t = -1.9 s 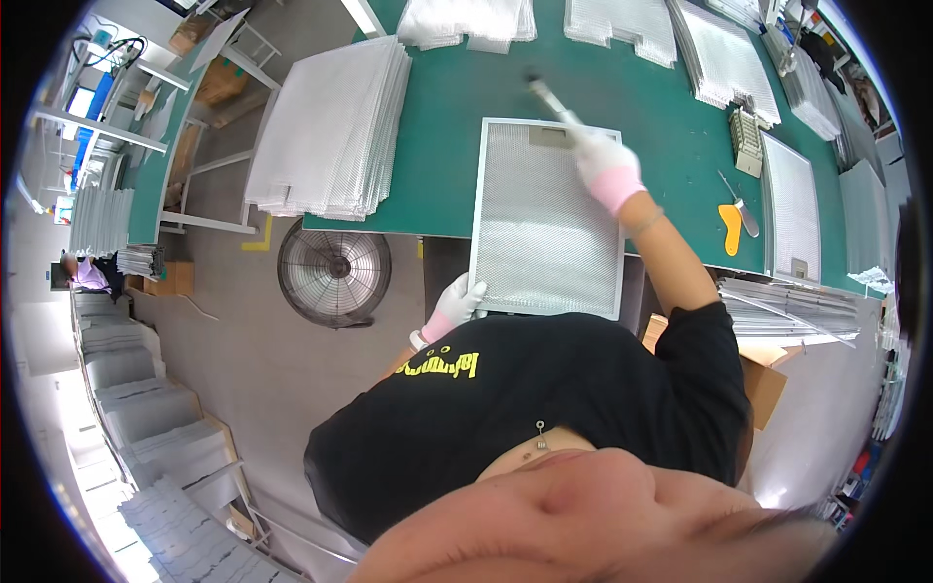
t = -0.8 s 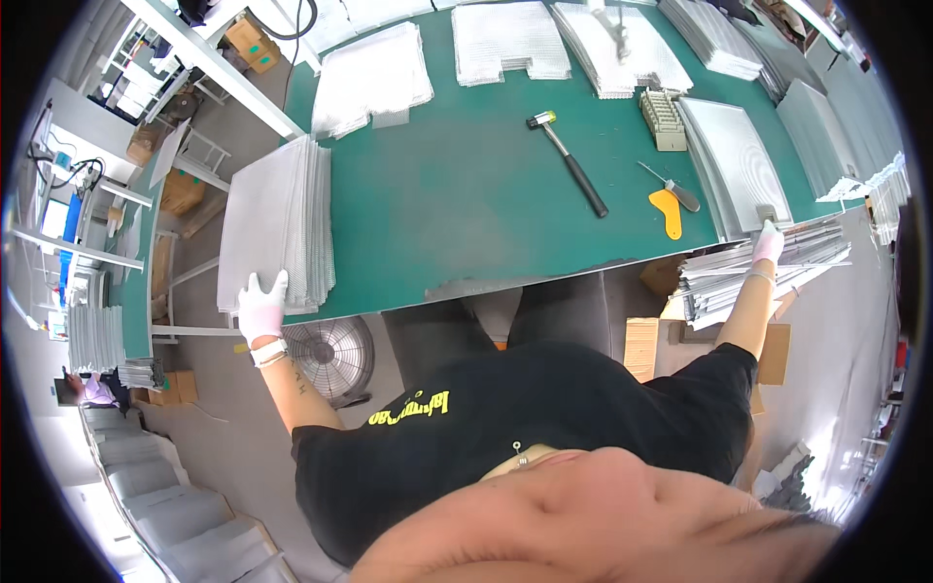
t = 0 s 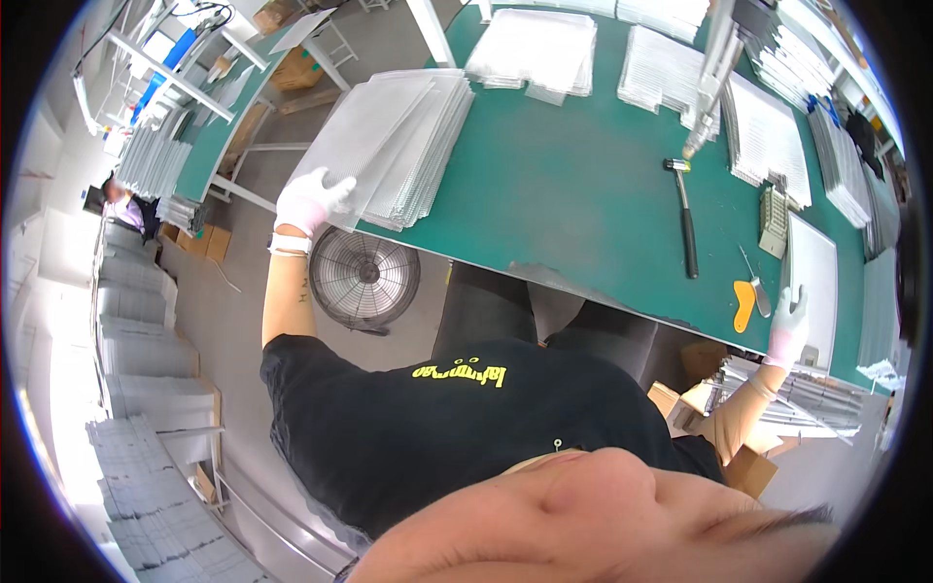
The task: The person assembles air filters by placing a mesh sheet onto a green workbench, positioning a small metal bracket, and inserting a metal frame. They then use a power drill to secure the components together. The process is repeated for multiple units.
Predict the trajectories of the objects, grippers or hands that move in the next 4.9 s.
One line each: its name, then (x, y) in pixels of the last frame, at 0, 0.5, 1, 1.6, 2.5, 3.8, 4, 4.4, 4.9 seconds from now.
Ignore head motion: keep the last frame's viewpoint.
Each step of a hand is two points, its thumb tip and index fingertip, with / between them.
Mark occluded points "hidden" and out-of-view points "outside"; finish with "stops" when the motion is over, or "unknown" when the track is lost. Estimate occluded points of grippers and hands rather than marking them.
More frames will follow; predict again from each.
notched mesh sheet: (360, 143) (362, 155) (347, 136) (358, 154) (294, 111) (539, 220) (544, 216) (561, 200) (561, 200)
notched mesh sheet: (534, 52) (534, 52) (534, 52) (534, 52) (534, 52) (526, 41) (516, 6) (563, 144) (559, 192)
notched mesh sheet: (386, 153) (371, 157) (356, 161) (363, 159) (358, 171) stops
left hand: (347, 179)/(320, 171) (352, 220)/(318, 198) (330, 198)/(305, 178) (342, 226)/(322, 195) (233, 197)/(243, 182) (509, 306)/(513, 288) (539, 274)/(547, 236) (484, 188)/(518, 177) (518, 216)/(492, 176)
right hand: (786, 291)/(801, 285) (727, 242)/(739, 227) (710, 247)/(722, 229) (698, 255)/(708, 237) (619, 183)/(621, 166) (568, 40)/(570, 26) (575, 24)/outside (655, 192)/(648, 150) (610, 240)/(620, 214)

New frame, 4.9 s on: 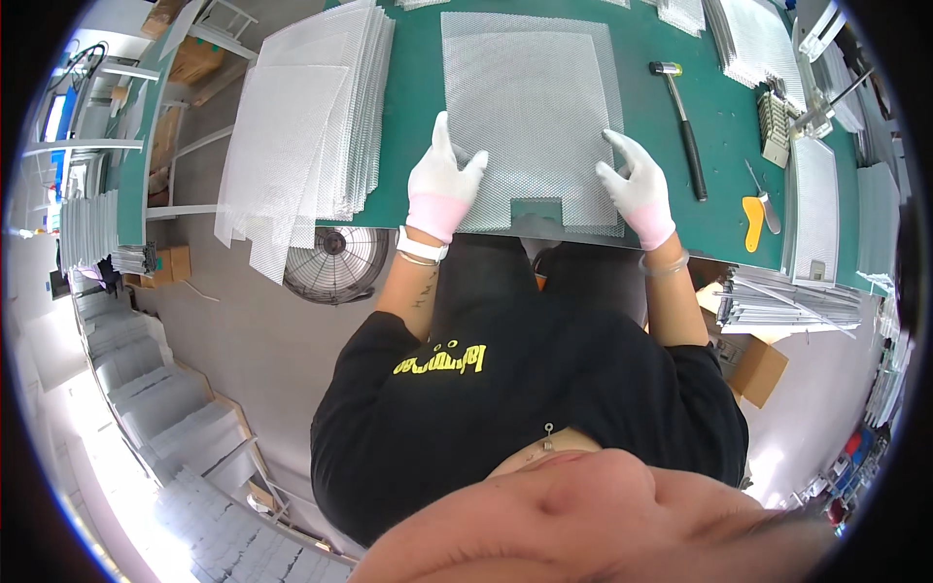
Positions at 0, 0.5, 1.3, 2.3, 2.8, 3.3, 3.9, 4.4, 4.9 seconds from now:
notched mesh sheet: (532, 122) (529, 126) (528, 128) (555, 124) stops
notched mesh sheet: hidden hidden hidden outside outside outside outside outside (552, 93)
left hand: (485, 158)/(441, 116) (484, 157)/(441, 119) (480, 159)/(452, 110) (495, 156)/(478, 109) (506, 163)/(488, 116) (508, 167)/(489, 120) (504, 152)/(485, 108) (507, 146)/(488, 103) (488, 170)/(456, 124)
right hand: (602, 167)/(608, 134) (596, 159)/(603, 129) (602, 157)/(609, 131) outside outside outside outside outside (647, 169)/(648, 135)

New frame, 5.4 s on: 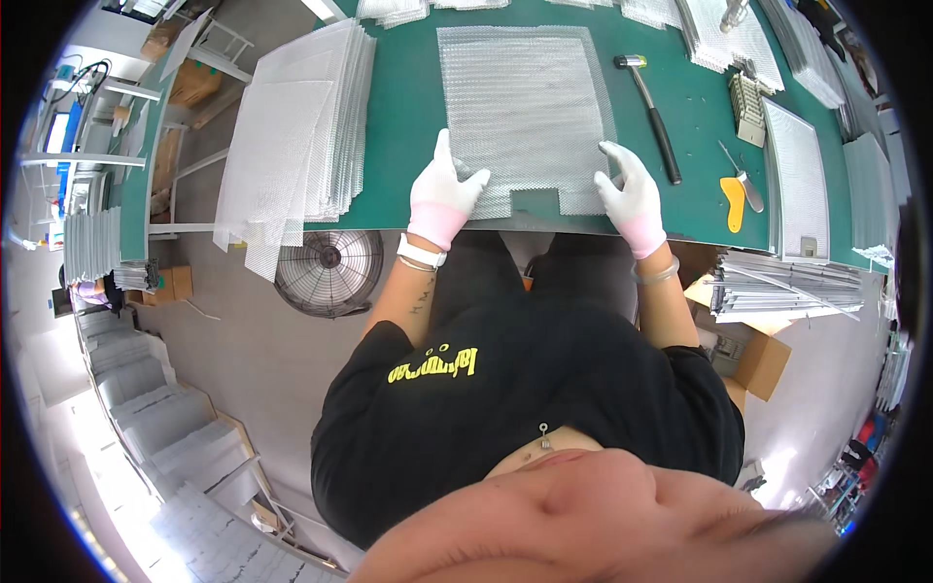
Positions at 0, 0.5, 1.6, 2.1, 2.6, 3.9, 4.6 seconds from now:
left hand: (486, 175)/(441, 131) (486, 177)/(442, 136) (492, 180)/(480, 143) stops
right hand: (601, 176)/(605, 146) (594, 178)/(598, 150) (470, 13)/outside outside outside outside outside

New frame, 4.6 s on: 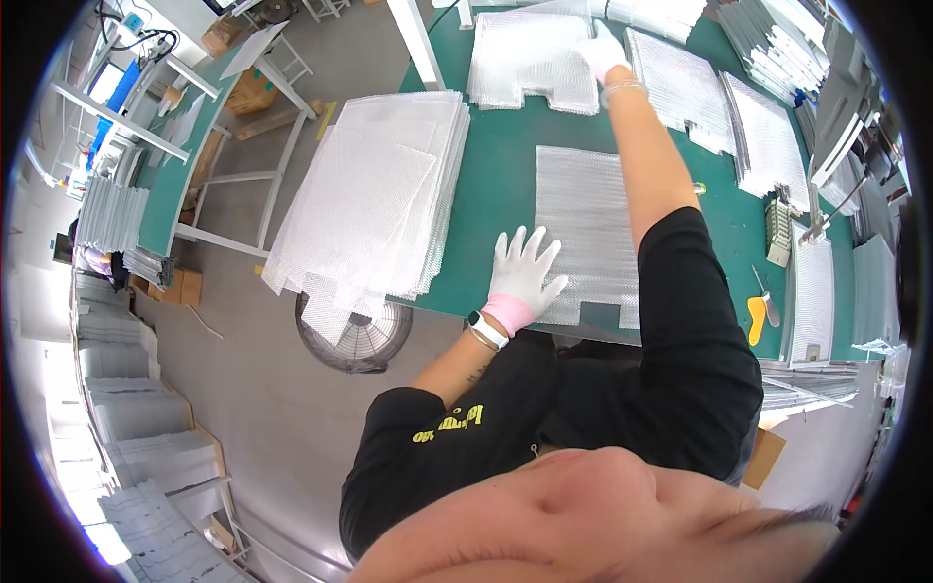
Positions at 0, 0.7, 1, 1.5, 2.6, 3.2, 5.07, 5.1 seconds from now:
notched mesh sheet: (532, 57) (586, 156) (600, 247) (592, 234) (589, 233) (595, 232) hidden hidden
notched mesh sheet: (767, 140) (767, 140) (767, 140) (767, 140) (767, 140) (771, 148) (598, 233) (599, 232)
left hand: (560, 278)/(553, 242) (537, 266)/(522, 223) (548, 268)/(514, 228) (545, 269)/(517, 226) (542, 271)/(514, 228) (541, 255)/(527, 209) (552, 274)/(537, 237) (552, 273)/(537, 237)
right hand: (572, 37)/(581, 22) (678, 160)/(677, 121) (661, 278)/(686, 230) (642, 281)/(662, 245) (635, 287)/(650, 259) (747, 143)/(761, 153) (638, 285)/(661, 249) (638, 285)/(660, 250)

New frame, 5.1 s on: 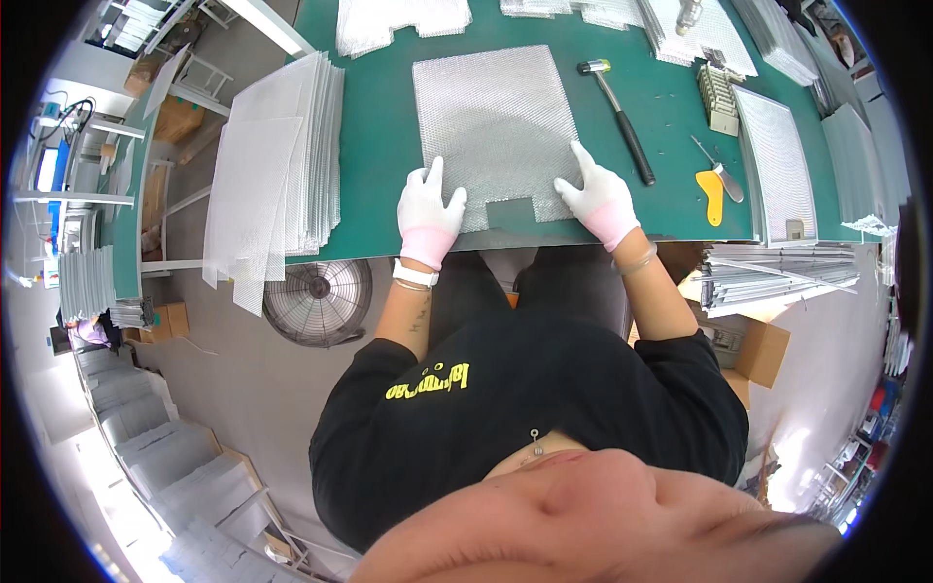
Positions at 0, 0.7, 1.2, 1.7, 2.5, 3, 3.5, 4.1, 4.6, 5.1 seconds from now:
notched mesh sheet: (494, 137) (499, 139) (499, 164) (499, 164) (499, 164) (499, 164) (499, 164) (524, 191) (522, 200) (526, 173)
small gray latch bracket: hidden hidden (692, 98) (524, 264) (521, 263) (517, 264) (519, 256) (573, 266) (568, 280) (545, 252)
left hand: (462, 193)/(438, 160) (455, 190)/(444, 149) (509, 283)/(512, 281) (485, 247)/(503, 245) (506, 258)/(519, 262) (502, 258)/(515, 262) (505, 295)/(512, 278) (569, 251)/(577, 207) (565, 259)/(579, 223) (447, 133)/(429, 115)
right hand: (560, 183)/(578, 142) (683, 117)/(678, 99) (692, 112)/(696, 109) (534, 260)/(518, 254) (552, 244)/(541, 249) (553, 242)/(545, 246) (547, 251)/(531, 253) (587, 253)/(571, 249) (582, 248)/(568, 241) (590, 180)/(604, 165)

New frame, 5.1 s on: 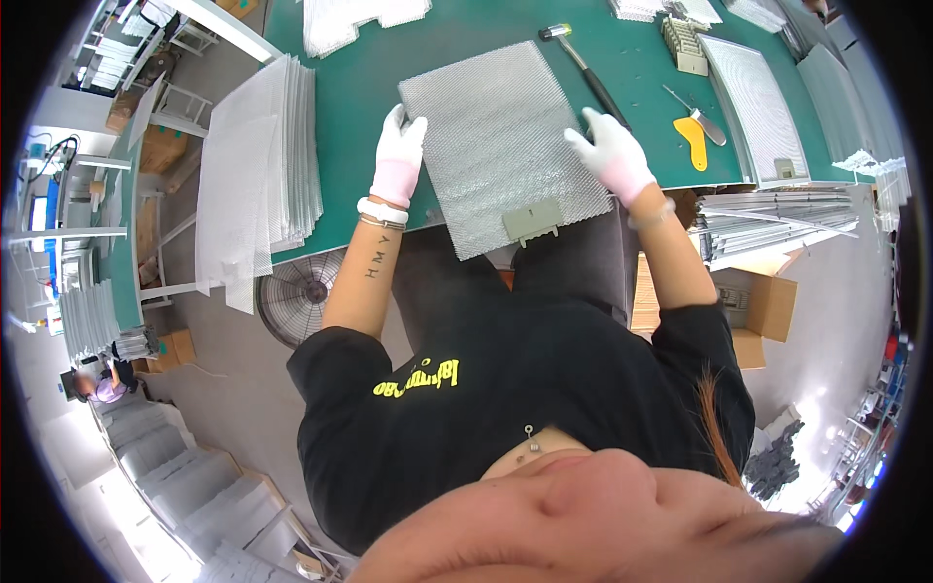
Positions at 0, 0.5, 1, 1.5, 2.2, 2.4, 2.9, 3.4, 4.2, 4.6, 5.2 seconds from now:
notched mesh sheet: (503, 146) (503, 137) (492, 115) (492, 115) (492, 115) (492, 115) (484, 121) (442, 92) (461, 87) (466, 84) (492, 83)
small gray latch bracket: (532, 220) (527, 217) (515, 200) (502, 184) (502, 184) (502, 184) (490, 186) (437, 155) (470, 140) (483, 137) (507, 137)
bendable metal frame strip: hidden hidden (761, 267) (600, 223) (603, 222) (590, 221) (586, 230) (569, 222) (581, 224) (604, 207) (619, 219)
left hand: (418, 116)/(401, 102) (503, 213)/(506, 167) (535, 229)/(549, 198) (545, 221)/(553, 203) (441, 188)/(418, 159) (526, 234)/(528, 220) (552, 191)/(573, 193) (503, 152)/(509, 133) (534, 117)/(547, 113) (434, 190)/(444, 172) (419, 168)/(400, 138)
right hand: (566, 140)/(579, 125) (691, 184)/(712, 171) (731, 255)/(725, 272) (653, 216)/(646, 223) (615, 64)/(609, 74) (574, 114)/(567, 123) (577, 196)/(576, 175) (562, 196)/(561, 161) (563, 161)/(556, 133) (555, 120)/(546, 121) (596, 134)/(584, 130)

